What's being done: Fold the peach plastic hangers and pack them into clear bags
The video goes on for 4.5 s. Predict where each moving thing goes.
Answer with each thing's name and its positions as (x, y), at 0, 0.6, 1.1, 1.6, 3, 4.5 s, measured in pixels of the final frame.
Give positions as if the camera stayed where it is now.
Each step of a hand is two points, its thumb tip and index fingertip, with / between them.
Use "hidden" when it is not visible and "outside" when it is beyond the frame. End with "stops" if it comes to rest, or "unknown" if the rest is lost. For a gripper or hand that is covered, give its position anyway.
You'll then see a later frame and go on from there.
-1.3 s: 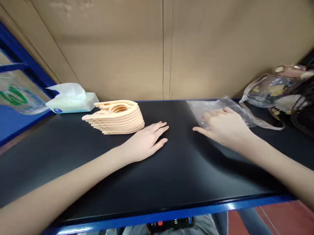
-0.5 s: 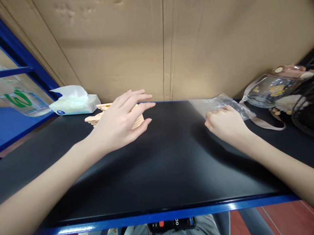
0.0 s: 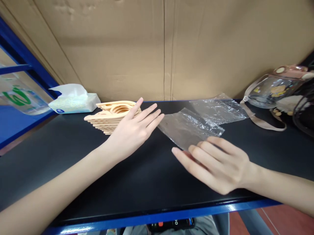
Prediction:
clear plastic bag: (190, 129) (190, 151) (196, 149) (189, 148) (183, 149) (185, 145)
peach folding hanger: (117, 106) (117, 106) (117, 106) (117, 106) (117, 106) (182, 140)
left hand: (151, 125)/(166, 116) (154, 132)/(167, 126) (167, 154)/(166, 126) (164, 162)/(164, 124) (164, 145)/(174, 113) (182, 166)/(182, 125)
right hand: (187, 161)/(176, 153) (195, 150)/(184, 144) (202, 133)/(217, 138) (189, 145)/(179, 132) (208, 155)/(188, 126) (193, 134)/(185, 118)

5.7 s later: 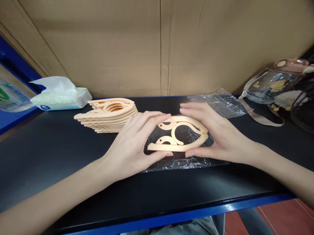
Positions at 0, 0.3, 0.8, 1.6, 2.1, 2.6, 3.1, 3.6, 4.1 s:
peach folding hanger: (179, 134) (185, 134) (226, 121) (190, 129) (180, 129) (169, 128) (168, 128) stops
left hand: (172, 151)/(171, 118) (176, 158)/(172, 111) (156, 137)/(158, 119) (160, 141)/(163, 125) (162, 143)/(166, 127) (161, 144)/(166, 128) (165, 142)/(165, 121) (122, 116)/(115, 81) (121, 115)/(115, 91)
right hand: (186, 156)/(179, 112) (190, 154)/(179, 111) (226, 125)/(215, 108) (192, 138)/(187, 110) (196, 132)/(189, 111) (186, 131)/(183, 113) (187, 129)/(183, 111) (185, 134)/(184, 102) (182, 129)/(182, 105)

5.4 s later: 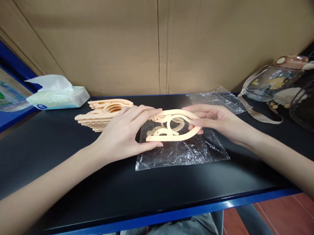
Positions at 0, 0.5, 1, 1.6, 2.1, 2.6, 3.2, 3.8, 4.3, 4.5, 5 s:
clear plastic bag: (178, 144) (178, 143) (179, 141) (179, 140) (179, 139) (180, 139) (180, 139) (179, 137) (179, 140) stops
peach folding hanger: (174, 126) (205, 113) (220, 125) (201, 138) (193, 142) (176, 144) (172, 145) (170, 144) (168, 146) stops
peach folding hanger: (111, 106) (111, 106) (111, 106) (111, 106) (111, 106) (111, 106) (111, 106) (111, 106) (111, 106) (111, 106) (131, 109)
left hand: (162, 143)/(161, 112) (169, 134)/(167, 104) (168, 129)/(160, 123) (162, 152)/(168, 131) (166, 162)/(167, 131) (166, 162)/(166, 130) (165, 161)/(164, 124) (164, 158)/(163, 123) (132, 121)/(130, 93) (119, 120)/(117, 94) (143, 125)/(137, 93)
right hand: (190, 121)/(180, 112) (206, 128)/(200, 90) (223, 134)/(207, 105) (210, 150)/(194, 125) (210, 144)/(191, 118) (199, 145)/(181, 120) (196, 145)/(180, 118) (194, 142)/(180, 120) (199, 122)/(190, 108) (199, 120)/(191, 108) (199, 114)/(192, 105)

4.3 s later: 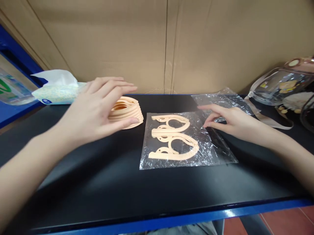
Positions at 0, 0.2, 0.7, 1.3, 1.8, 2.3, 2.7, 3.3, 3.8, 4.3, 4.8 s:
peach folding hanger: (123, 103) (123, 103) (137, 107) (186, 127) (185, 127) (190, 132) (234, 110) (225, 123) (214, 125) (190, 123) (175, 123)
left hand: (138, 119)/(137, 90) (124, 117)/(122, 91) (150, 124)/(144, 90) (181, 147)/(180, 106) (175, 144)/(176, 111) (180, 148)/(180, 107) (174, 140)/(175, 116) (172, 143)/(173, 124) (172, 143)/(174, 125) (173, 144)/(176, 126) (174, 143)/(177, 127)
right hand: (206, 123)/(197, 109) (206, 122)/(197, 108) (208, 116)/(200, 106) (205, 125)/(197, 108) (205, 133)/(198, 101) (200, 146)/(190, 110) (234, 115)/(226, 87) (229, 129)/(217, 104) (220, 133)/(207, 105) (199, 134)/(193, 108) (191, 130)/(186, 107)

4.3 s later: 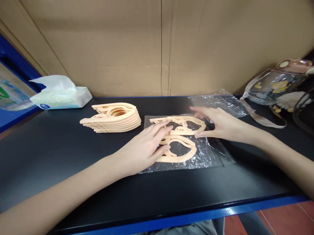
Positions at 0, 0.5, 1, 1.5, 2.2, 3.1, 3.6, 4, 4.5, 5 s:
peach folding hanger: (186, 125) (171, 125) (170, 124) (169, 125) (168, 125) stops
left hand: (170, 146)/(172, 129) (171, 145)/(173, 129) (140, 135)/(137, 138) (145, 135)/(141, 142) (145, 135)/(141, 140) (144, 138)/(139, 143) (145, 137)/(140, 143) (146, 136)/(142, 142) stops
right hand: (195, 136)/(189, 110) (187, 132)/(182, 109) (187, 131)/(183, 107) (185, 130)/(182, 109) (185, 129)/(181, 111) (185, 131)/(180, 112) stops

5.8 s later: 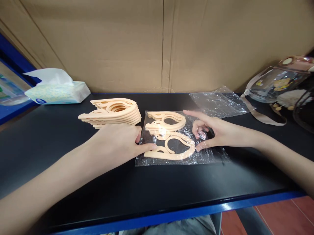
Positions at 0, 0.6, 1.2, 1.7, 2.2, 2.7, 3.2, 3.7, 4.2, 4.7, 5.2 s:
peach folding hanger: (111, 106) (111, 106) (113, 107) (120, 100) (177, 134) (176, 130) (181, 134) (238, 116) (219, 132) (192, 140) (174, 141)
left hand: (154, 144)/(133, 146) (155, 138)/(130, 145) (114, 117)/(119, 89) (128, 114)/(125, 88) (173, 148)/(180, 116) (169, 146)/(175, 112) (178, 148)/(180, 113) (150, 153)/(165, 125) (154, 154)/(169, 131) (143, 148)/(165, 129) (142, 151)/(158, 125)
right hand: (197, 148)/(183, 112) (192, 147)/(180, 115) (203, 123)/(195, 104) (202, 118)/(197, 101) (194, 131)/(186, 112) (196, 127)/(188, 109) (189, 153)/(179, 116) (235, 127)/(234, 93) (225, 144)/(216, 111) (209, 150)/(193, 114) (195, 150)/(182, 120)

